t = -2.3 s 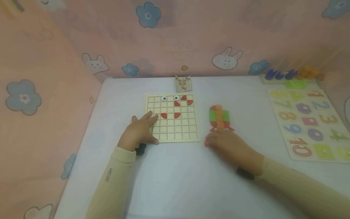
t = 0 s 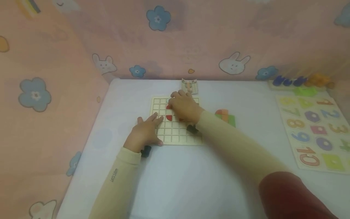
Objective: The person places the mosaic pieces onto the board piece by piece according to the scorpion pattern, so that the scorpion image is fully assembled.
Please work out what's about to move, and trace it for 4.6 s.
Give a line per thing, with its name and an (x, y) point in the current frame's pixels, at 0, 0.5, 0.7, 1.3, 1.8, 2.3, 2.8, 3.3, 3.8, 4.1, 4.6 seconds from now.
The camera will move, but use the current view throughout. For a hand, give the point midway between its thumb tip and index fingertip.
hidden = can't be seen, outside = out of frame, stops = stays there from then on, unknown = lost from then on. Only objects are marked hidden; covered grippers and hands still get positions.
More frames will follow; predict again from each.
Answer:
red quarter-circle mosaic piece: (218, 113) (218, 112) (218, 112) (217, 111) (212, 109) (211, 109) (210, 108) (210, 109) (211, 112) (211, 112) (176, 99)
right hand: (180, 110) (191, 105) (211, 100) (225, 116) (218, 111) (216, 110) (217, 112) (216, 112) (218, 116) (217, 115) (180, 101)

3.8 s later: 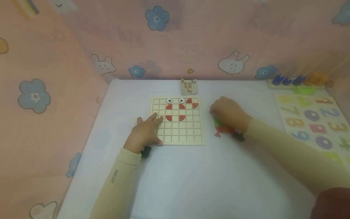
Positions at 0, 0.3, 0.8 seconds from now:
red quarter-circle mosaic piece: (211, 111) (211, 111) (175, 99)
right hand: (218, 115) (217, 115) (180, 101)

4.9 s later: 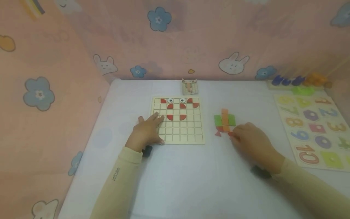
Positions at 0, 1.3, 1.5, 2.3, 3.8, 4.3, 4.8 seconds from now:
red quarter-circle mosaic piece: (231, 134) (161, 102) (157, 103) (156, 106) stops
right hand: (236, 137) (169, 105) (163, 105) (165, 110) (223, 101) (226, 133) (225, 137)

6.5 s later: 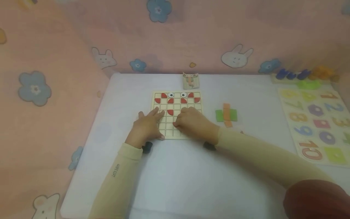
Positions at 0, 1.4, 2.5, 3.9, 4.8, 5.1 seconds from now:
orange square mosaic piece: (226, 106) hidden (223, 98) (177, 101) stops
right hand: (180, 126) (221, 111) (227, 101) (184, 102) (234, 112) (234, 111)

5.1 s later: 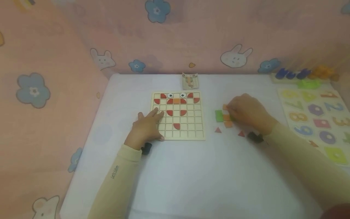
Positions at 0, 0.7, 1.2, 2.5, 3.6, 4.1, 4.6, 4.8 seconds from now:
orange square mosaic piece: (225, 108) (189, 103) (176, 106) stops
orange square mosaic piece: (227, 117) hidden hidden (226, 118) (178, 110) (177, 113) stops
right hand: (233, 111) (196, 106) (185, 109) (233, 120) (187, 113) (184, 115) (215, 110) (231, 123)

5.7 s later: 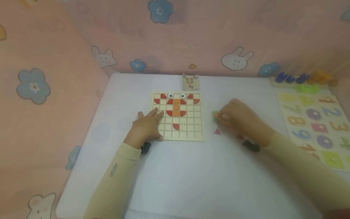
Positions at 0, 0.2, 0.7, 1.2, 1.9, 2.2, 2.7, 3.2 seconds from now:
orange square mosaic piece: (217, 116) (188, 120) (176, 120) stops
green square mosaic piece: (233, 114) (233, 114) (233, 114) (233, 114) (237, 113) (243, 113) (215, 100) (189, 102)
right hand: (224, 124) (195, 121) (184, 123) (192, 119) (244, 117) (250, 116) (221, 104) (195, 104)

